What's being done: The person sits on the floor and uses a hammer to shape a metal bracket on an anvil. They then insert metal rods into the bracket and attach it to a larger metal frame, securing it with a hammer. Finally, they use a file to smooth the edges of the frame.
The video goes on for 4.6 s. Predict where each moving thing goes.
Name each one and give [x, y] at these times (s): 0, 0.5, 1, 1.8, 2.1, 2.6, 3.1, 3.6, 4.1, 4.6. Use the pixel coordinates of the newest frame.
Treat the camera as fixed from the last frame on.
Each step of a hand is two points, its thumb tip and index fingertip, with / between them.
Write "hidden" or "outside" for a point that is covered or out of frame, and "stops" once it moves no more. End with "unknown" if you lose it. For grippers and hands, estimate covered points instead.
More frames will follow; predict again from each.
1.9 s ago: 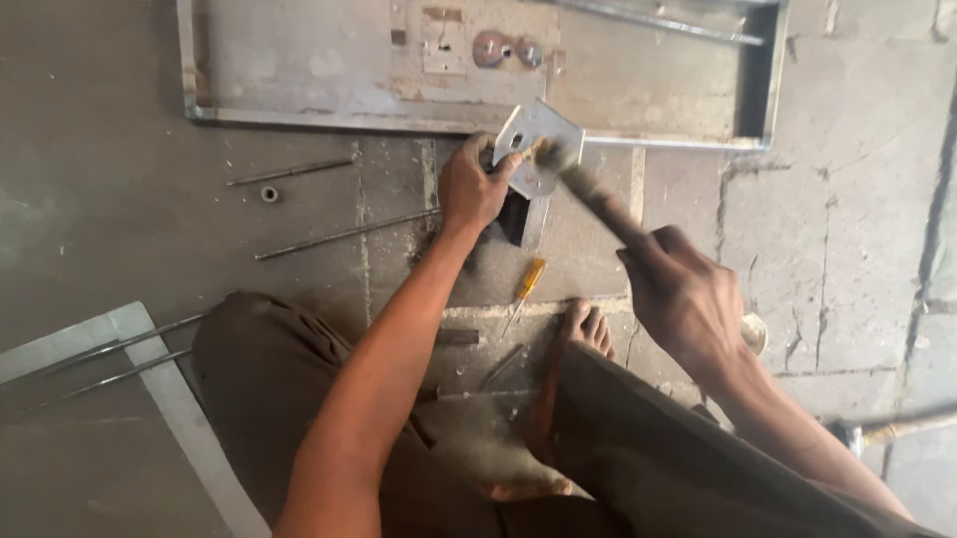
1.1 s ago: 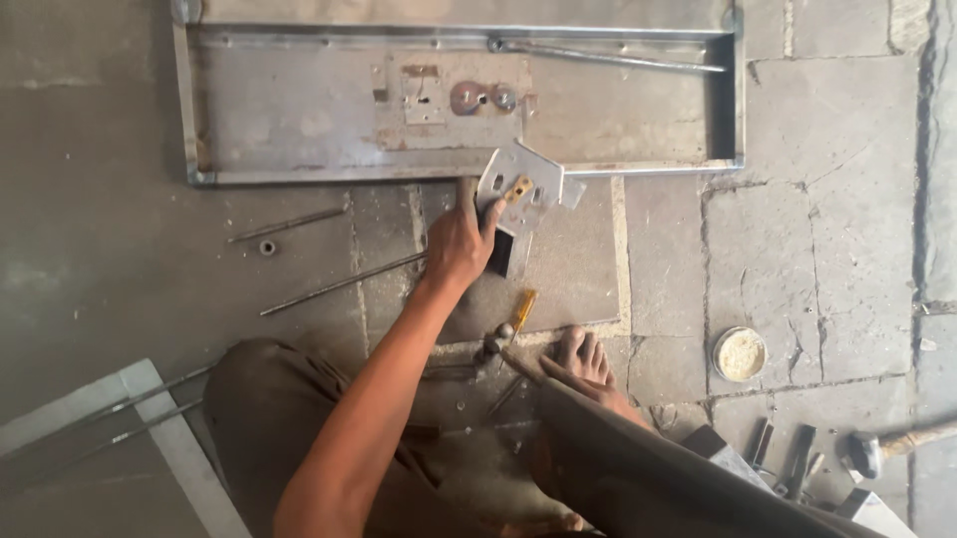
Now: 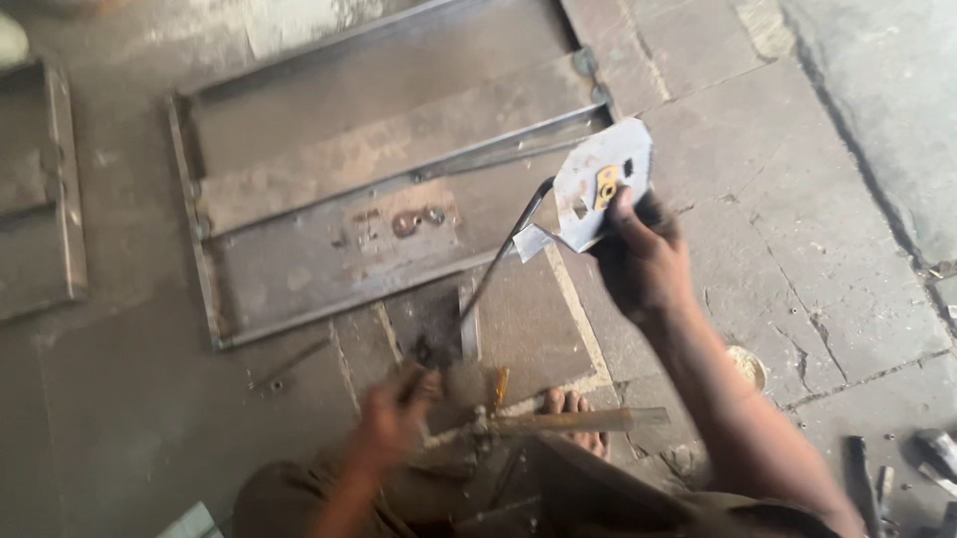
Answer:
polygonal metal bracket with brass piece: [603, 184] [548, 326] [719, 93] [529, 318] stops
long thin metal rod: [478, 291] [372, 348] [660, 231] [651, 342] stops
long thin metal rod: [516, 155] [516, 155] [516, 155] [497, 176] [463, 240] [400, 361] [407, 371] [399, 343] [387, 324] [391, 309]
dark steel anvil block: [461, 321] [461, 321] [461, 321] [461, 321] [461, 321] [461, 321] [461, 321] [461, 321] [486, 308] [487, 306]
left hand: [431, 382]/[432, 387] [366, 365]/[343, 369] [558, 301]/[553, 311] [443, 197]/[434, 193] [460, 214]/[451, 215] [479, 339]/[471, 340] [474, 326]/[463, 336] [483, 326]/[466, 327] [470, 315]/[457, 323] [472, 311]/[459, 318]
right hand: [620, 197]/[606, 175] [545, 349]/[550, 340] [660, 185]/[653, 155] [708, 447]/[723, 440] [603, 447]/[616, 424] [559, 434]/[574, 409] [567, 427]/[578, 411] [581, 343]/[585, 340] [497, 315]/[496, 308] [493, 319]/[490, 293]

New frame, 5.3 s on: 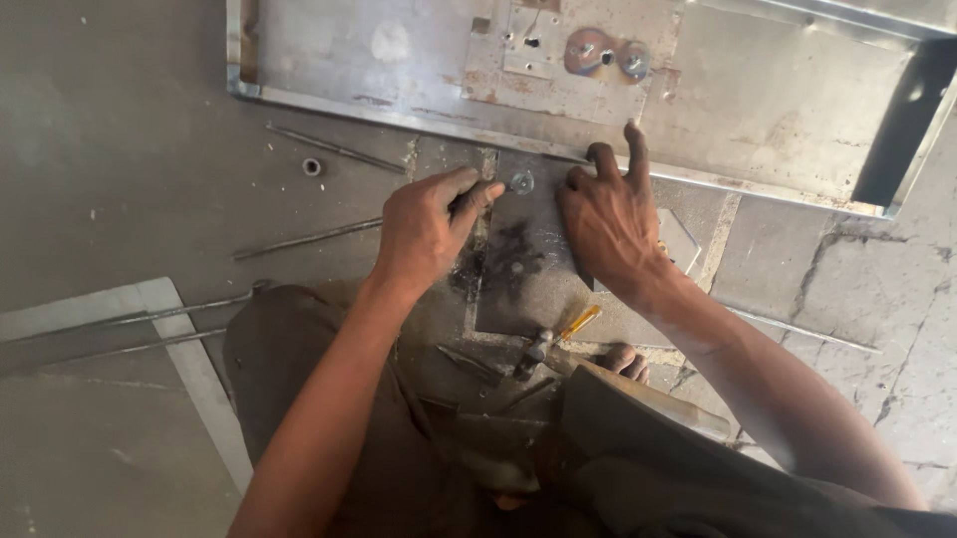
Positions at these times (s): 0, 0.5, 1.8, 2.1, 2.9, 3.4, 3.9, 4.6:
ball-peen hammer with wooden handle: [621, 389] [621, 389] [621, 389] [590, 358] [656, 227] [664, 233] [665, 235] [670, 242]
long thin metal rod: [374, 223] [391, 220] [404, 208] [406, 207] [408, 201] [406, 198] [411, 201] [406, 208]
dark steel anvil block: [576, 247] [583, 230] [570, 221] stops
left hand: [500, 191]/[477, 179] [525, 199]/[502, 189] [546, 194]/[525, 190] [549, 193]/[527, 187] [546, 196]/[537, 182] [543, 195]/[534, 179] [547, 194]/[537, 182] [542, 188]/[531, 165]
right hand: [573, 198]/[568, 201] [595, 205]/[594, 187] [572, 204]/[573, 175] [598, 353]/[608, 321] [644, 289]/[656, 247] [653, 291]/[676, 257] [651, 301]/[670, 257] [655, 319]/[682, 277]

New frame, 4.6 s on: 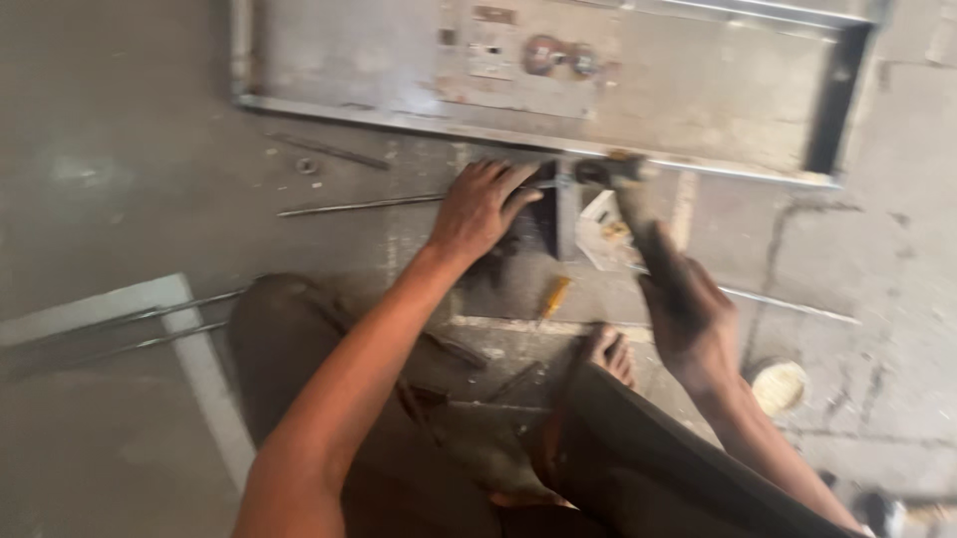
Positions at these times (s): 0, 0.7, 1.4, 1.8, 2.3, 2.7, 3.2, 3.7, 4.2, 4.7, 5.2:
ball-peen hammer with wooden handle: [646, 232] [708, 246] [708, 255] [683, 241] [672, 218] [650, 226] [728, 228] [622, 244] [652, 222] [616, 253] [591, 337]
long thin metal rod: [419, 199] [440, 190] [416, 209] [405, 210] [400, 210] [402, 208] [401, 206] [405, 204] [400, 207] [405, 215] [412, 220]
left hand: [537, 184]/[527, 165] [551, 225]/[543, 204] [502, 205]/[493, 201] [506, 203]/[492, 200] [505, 206]/[492, 204] [508, 201]/[495, 199] [507, 200]/[495, 200] [513, 201]/[500, 197] [509, 201]/[496, 197] [510, 207]/[499, 202] [496, 223]/[480, 215]
right hand: [643, 282]/[664, 233] [679, 306]/[727, 264] [681, 313]/[724, 269] [665, 298]/[702, 246] [666, 287]/[698, 234] [648, 282]/[660, 235] [685, 272]/[705, 236] [643, 295]/[623, 268] [656, 282]/[662, 236] [624, 298]/[624, 248] [607, 386]/[607, 339]

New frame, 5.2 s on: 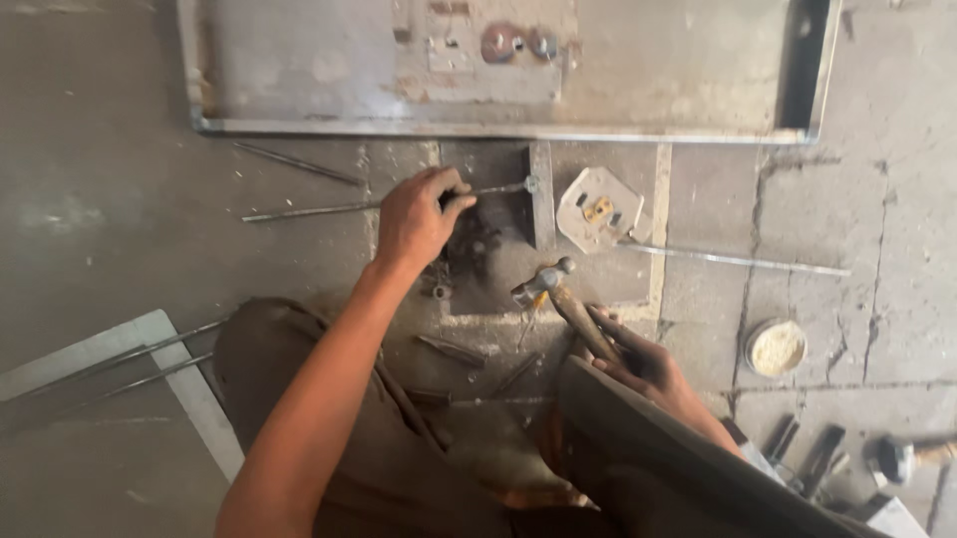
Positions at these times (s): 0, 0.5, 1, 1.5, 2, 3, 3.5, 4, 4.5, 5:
ball-peen hammer with wooden handle: [579, 317] [543, 332] [543, 330] [543, 330] [543, 330] [598, 278] [713, 220] [848, 246] [761, 268] [607, 245]
polygonal metal bracket with brass piece: [600, 211] [600, 211] [641, 194] [606, 80] [540, 136] [526, 135] [524, 138] [530, 137] [530, 134] [542, 141]
long thin metal rod: [733, 260] [733, 260] [752, 257] [743, 140] [681, 157] [664, 171] [658, 179] [660, 177] [658, 176] [676, 190]
left hand: [474, 201]/[456, 193] [473, 189]/[463, 169] [622, 203]/[631, 202] [550, 119]/[522, 100] [505, 155]/[484, 131] [511, 147]/[464, 106] [511, 139]/[461, 97] [516, 142]/[473, 101] [514, 136]/[472, 93] [524, 143]/[481, 97]
right hand: [598, 365]/[598, 315] [599, 341]/[583, 314] [690, 251]/[694, 240] [667, 162]/[668, 146] [631, 169]/[631, 162] [614, 336]/[636, 293] [663, 270]/[689, 231] [734, 292]/[720, 291] [672, 262]/[704, 254] [624, 266]/[647, 255]

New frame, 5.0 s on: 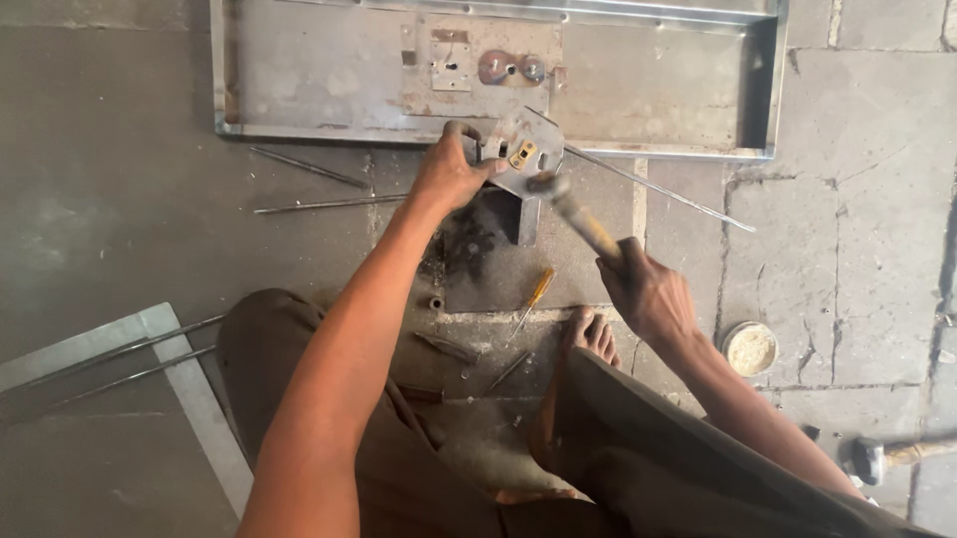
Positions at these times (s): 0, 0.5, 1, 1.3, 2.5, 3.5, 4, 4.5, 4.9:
ball-peen hammer with wooden handle: [591, 229] [626, 254] [620, 336] stops
polygonal metal bracket with brass piece: [523, 154] [526, 147] [585, 59] [657, 91] hidden [513, 135] [482, 88] [515, 108] [503, 152]
long thin metal rod: [643, 181] [640, 170] outside outside hidden [291, 211] [297, 143] [369, 152] [349, 169]
long thin metal rod: [381, 199] [384, 201] [689, 278] [736, 332] hidden [731, 276] [655, 176] [645, 197] [628, 240]
left hand: [504, 168]/[463, 132] [507, 161]/[466, 122] [563, 56]/outside outside/[461, 10] [766, 151]/[780, 116] [398, 180]/[377, 170] [359, 129]/[338, 122] [408, 142]/[390, 132] [391, 166]/[377, 168]
right hand: [605, 263]/[624, 252] [619, 298]/[640, 295] [583, 113]/outside [635, 115]/[649, 75] [790, 127]/[782, 65] [651, 222]/[653, 228] [605, 153]/[618, 167] [613, 171]/[622, 180] [604, 220]/[613, 227]

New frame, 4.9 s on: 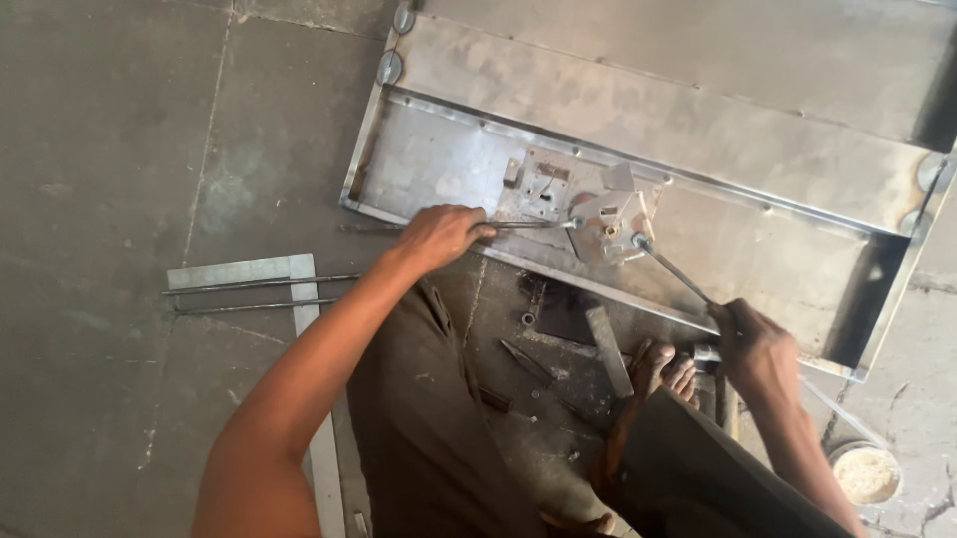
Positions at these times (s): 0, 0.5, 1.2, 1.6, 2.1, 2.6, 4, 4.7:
polygonal metal bracket with brass piece: [610, 227] [649, 227] [631, 235] [534, 227] [536, 227] [535, 222] [604, 214] [599, 240]
long thin metal rod: [456, 226] [477, 201] [476, 204] [410, 195] [394, 224] [402, 227] [452, 205] [470, 223]
long thin metal rod: [755, 341] [757, 254] [745, 271] [709, 263] [721, 239] [724, 230] [731, 218] [731, 245]
left hand: [497, 228]/[482, 227] [520, 210]/[499, 198] [513, 213]/[481, 213] [515, 186]/[484, 155] [514, 201]/[487, 188] [510, 193]/[491, 204] [592, 183]/[574, 175] [582, 217]/[558, 213]
right hand: [715, 310]/[725, 318] [652, 364]/[667, 337] [666, 349]/[693, 331] [671, 259]/[673, 264] [674, 248]/[678, 241] [824, 225]/[779, 227] [799, 207]/[768, 229] [622, 258]/[635, 232]

